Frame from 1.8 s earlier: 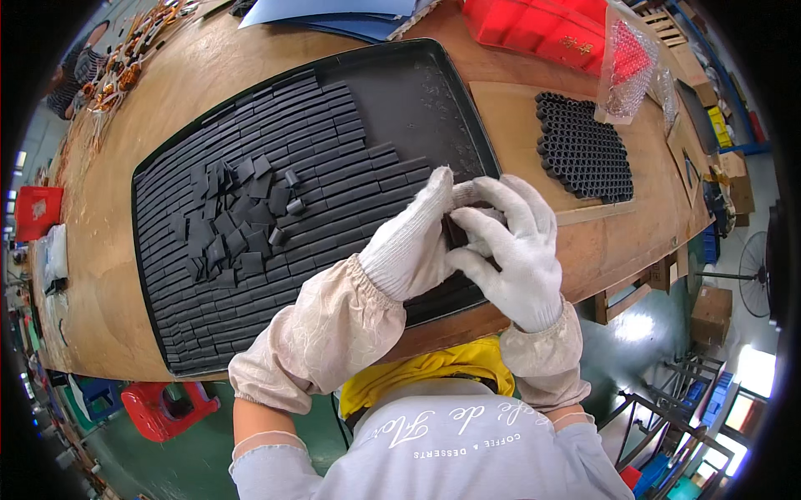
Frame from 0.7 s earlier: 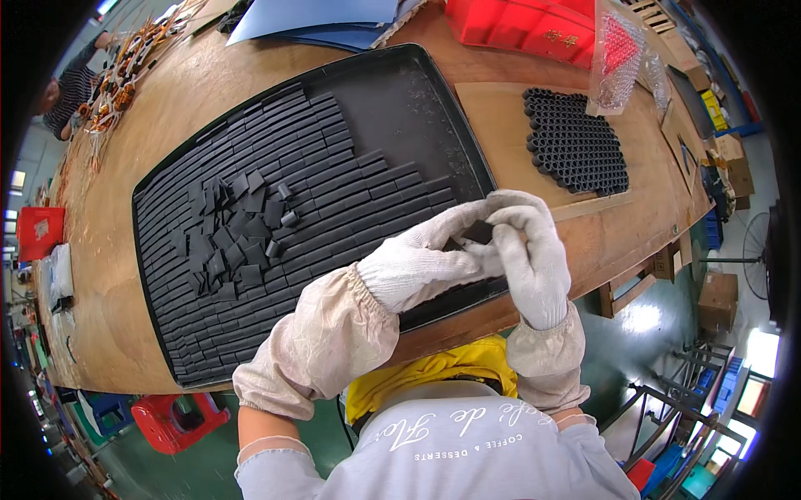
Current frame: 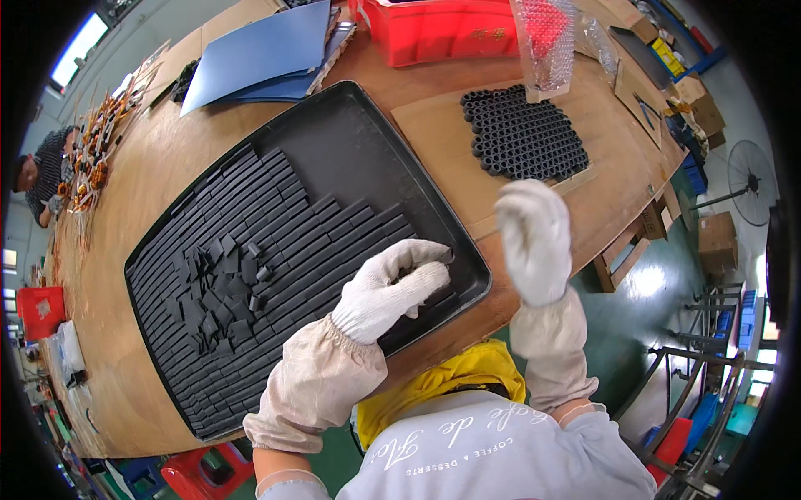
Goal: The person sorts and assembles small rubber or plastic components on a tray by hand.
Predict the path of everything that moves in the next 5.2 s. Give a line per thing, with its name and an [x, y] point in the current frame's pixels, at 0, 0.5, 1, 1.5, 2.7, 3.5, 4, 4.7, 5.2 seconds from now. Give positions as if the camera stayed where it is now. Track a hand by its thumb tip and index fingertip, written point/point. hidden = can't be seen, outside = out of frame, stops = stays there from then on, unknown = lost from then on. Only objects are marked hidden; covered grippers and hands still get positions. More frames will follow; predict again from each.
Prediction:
small black rubber piece: [448, 257] [470, 267] hidden hidden [432, 208] [428, 230] hidden hidden hidden
small dark grey tube: hidden hidden hidden hidden [473, 200] [443, 229] hidden hidden hidden
left hand: [440, 266]/[445, 258] [463, 281]/[462, 258] [539, 316]/[533, 300] [551, 317]/[550, 292] [421, 223]/[426, 208] [423, 243]/[424, 220] [268, 145]/[264, 137] [236, 189]/[247, 155] [166, 279]/[148, 281]
right hand: [502, 217]/[504, 204] [536, 189]/[543, 183] [532, 174]/[536, 166] [529, 179]/[533, 171] [481, 206]/[484, 194] [454, 237]/[454, 226] [489, 235]/[487, 227] [504, 228]/[500, 217] [493, 225]/[487, 214]

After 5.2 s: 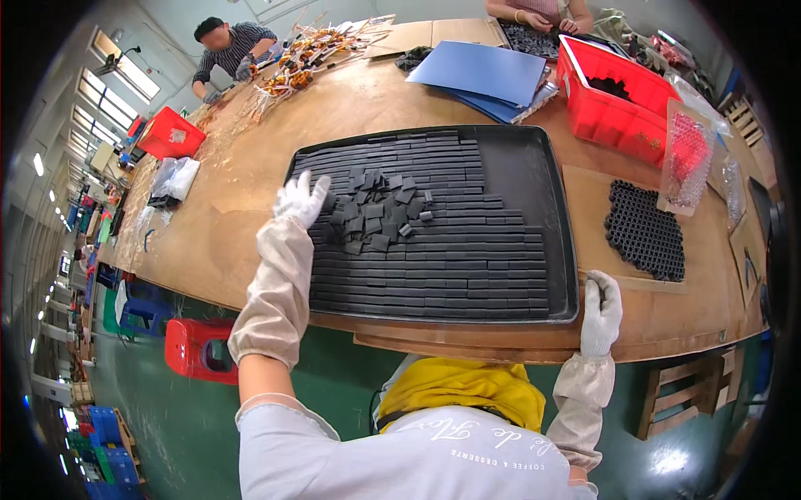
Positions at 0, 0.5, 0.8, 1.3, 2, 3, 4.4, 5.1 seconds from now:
handful of black rubber pieces: hidden hidden [349, 190] [352, 172] [417, 187] [538, 243] [496, 204] [506, 210]
small dark grey tube: hidden hidden hidden hidden hidden hidden [541, 201] [562, 197]
left hand: [327, 180]/[304, 174] [373, 207]/[365, 187] [351, 171]/[352, 167] [355, 137]/[365, 137] [403, 147]/[420, 146] [544, 223]/[560, 217] [520, 192]/[527, 194] [529, 213]/[531, 206]
right hand: [593, 283]/[592, 273] [591, 281]/[590, 273] [588, 282]/[587, 274] [590, 284]/[589, 275] [597, 279]/[600, 271] [594, 234]/[602, 215] [557, 208]/[553, 193] [560, 204]/[570, 193]

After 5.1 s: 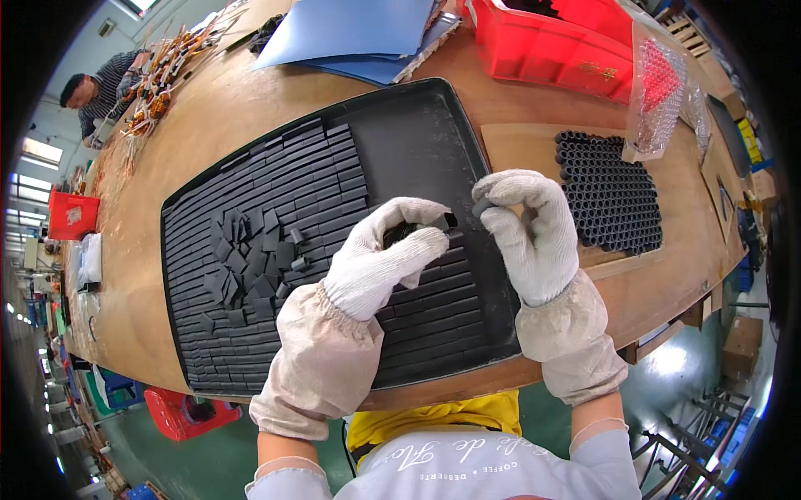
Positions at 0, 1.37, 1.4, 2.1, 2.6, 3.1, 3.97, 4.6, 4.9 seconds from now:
handful of black rubber pieces: [400, 235] hidden hidden hidden [406, 231] [409, 291] [385, 304] [395, 313] [386, 310]
small black rubber piece: [447, 221] [361, 148] [356, 135] [334, 124] hidden hidden hidden hidden hidden
small dark grey tube: hidden hidden hidden hidden hidden hidden [426, 295] [425, 302] [439, 285]
left hand: [436, 234]/[439, 215] [356, 163]/[358, 145] [343, 146]/[344, 129] [321, 121]/[335, 114] [416, 256]/[435, 203] [402, 302]/[407, 245] [420, 311]/[427, 277] [433, 328]/[428, 291] [423, 316]/[424, 288]
right hand: [481, 217]/[495, 197] [538, 156]/[551, 150] [540, 156]/[553, 149] [530, 139]/[545, 134] [470, 192]/[477, 183] [423, 292]/[410, 263] [455, 296]/[437, 288] [452, 303]/[428, 293] [433, 306]/[444, 279]

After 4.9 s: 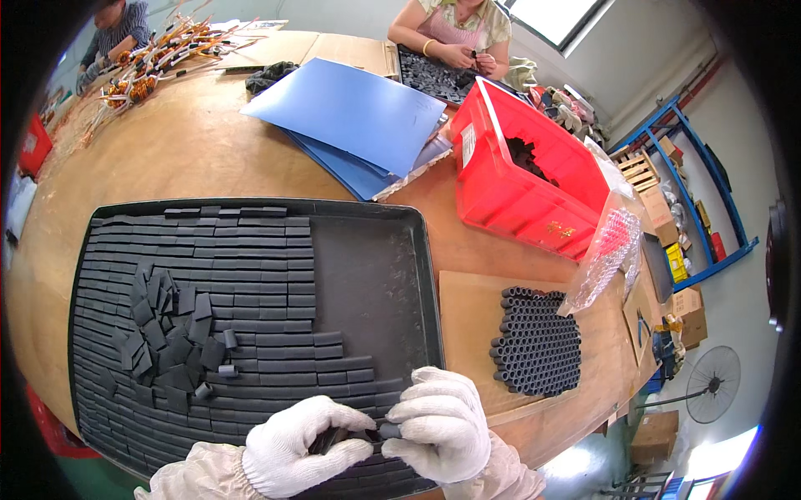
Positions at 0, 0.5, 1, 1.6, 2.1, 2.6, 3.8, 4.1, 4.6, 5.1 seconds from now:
handful of black rubber pieces: [325, 441] [321, 435] [312, 424] [315, 421] hidden hidden hidden [325, 285] [373, 388] [372, 394]
small black rubber piece: [372, 436] [357, 433] [355, 424] [352, 414] [331, 326] [294, 176] [300, 206] hidden hidden hidden
left hand: [366, 454]/[365, 426] [362, 447]/[359, 422] [356, 431]/[350, 414] [349, 426]/[357, 409] [324, 338]/[333, 320] [291, 179]/[286, 165] [288, 208]/[301, 204] [346, 266]/[368, 243] [385, 369]/[403, 356] [384, 362]/[406, 371]
right hand: [378, 447]/[398, 429] [374, 447]/[391, 432] [369, 441]/[379, 429] [492, 307]/[510, 296] [487, 308]/[499, 302] [497, 295]/[511, 293] [502, 297]/[512, 288] [493, 303]/[509, 298] [498, 302]/[508, 301] [501, 301]/[513, 294]

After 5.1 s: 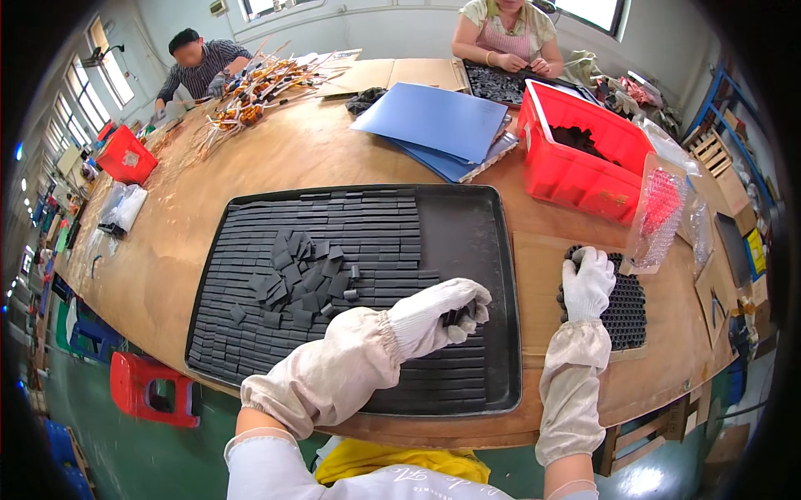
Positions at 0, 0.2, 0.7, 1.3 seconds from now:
handful of black rubber pieces: [457, 315] [454, 321] [451, 304] [447, 295]
left hand: [466, 287]/[484, 299] [469, 297]/[481, 300] [457, 284]/[467, 274] [476, 298]/[475, 288]
right hand: [571, 264]/[580, 257] [570, 265]/[579, 256] [502, 282]/[506, 270] [495, 299]/[490, 289]

